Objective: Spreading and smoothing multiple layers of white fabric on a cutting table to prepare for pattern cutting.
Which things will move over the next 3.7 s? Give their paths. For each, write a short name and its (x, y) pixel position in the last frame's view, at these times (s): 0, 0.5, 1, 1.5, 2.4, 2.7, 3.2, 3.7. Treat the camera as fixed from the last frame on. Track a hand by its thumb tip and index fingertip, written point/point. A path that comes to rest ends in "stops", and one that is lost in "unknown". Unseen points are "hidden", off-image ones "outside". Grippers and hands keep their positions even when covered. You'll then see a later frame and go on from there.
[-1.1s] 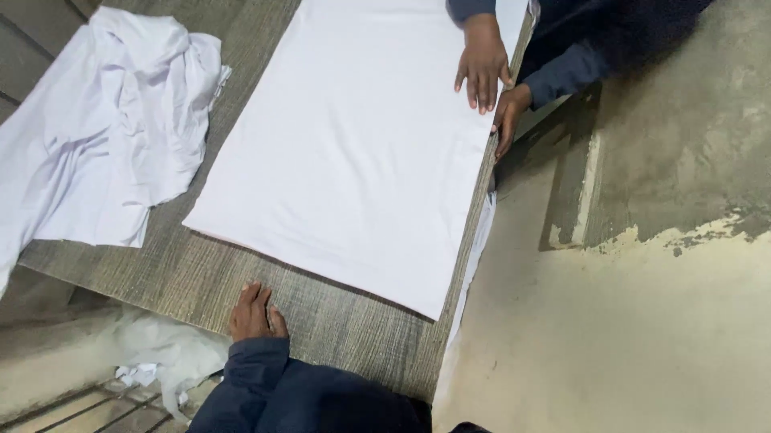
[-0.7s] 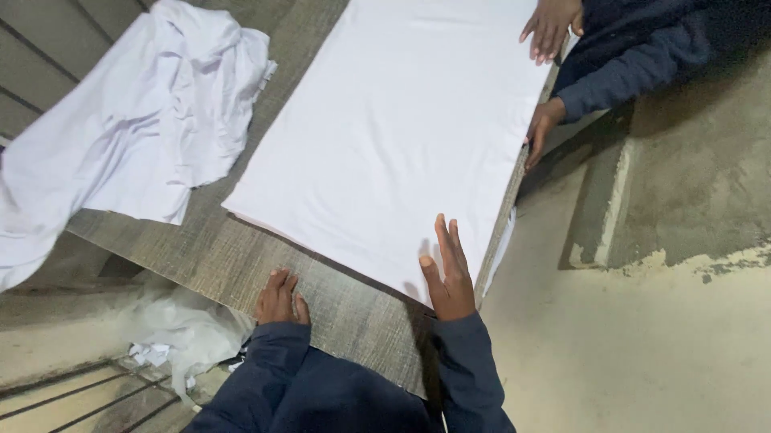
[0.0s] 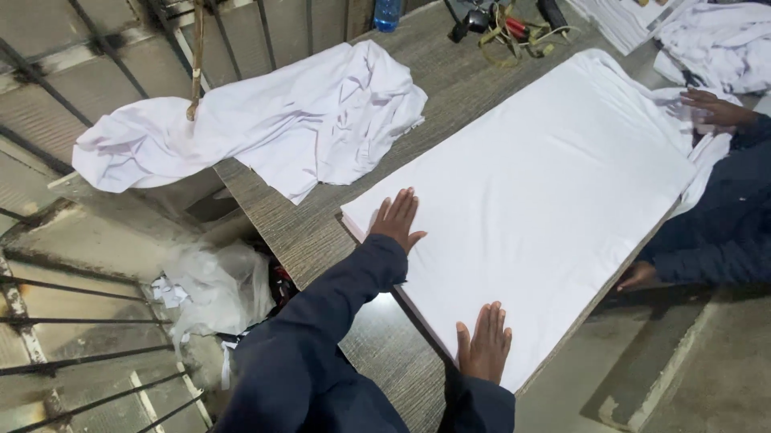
stack of white fabric layers: (530, 210) (526, 204) (527, 200) (530, 200) (515, 209) stops
left hand: (410, 235)/(398, 203) (349, 215)/(353, 235) (363, 215)/(354, 232) (349, 215)/(348, 225) (400, 223)/(401, 195) (399, 229)/(398, 199) (412, 350)/(442, 336) (475, 409)/(467, 417)
right hand: (459, 329)/(487, 309) (465, 329)/(492, 311) (463, 323)/(490, 307) (463, 320)/(488, 304) (484, 322)/(515, 326) (500, 431)/outside (460, 412)/(476, 424) outside

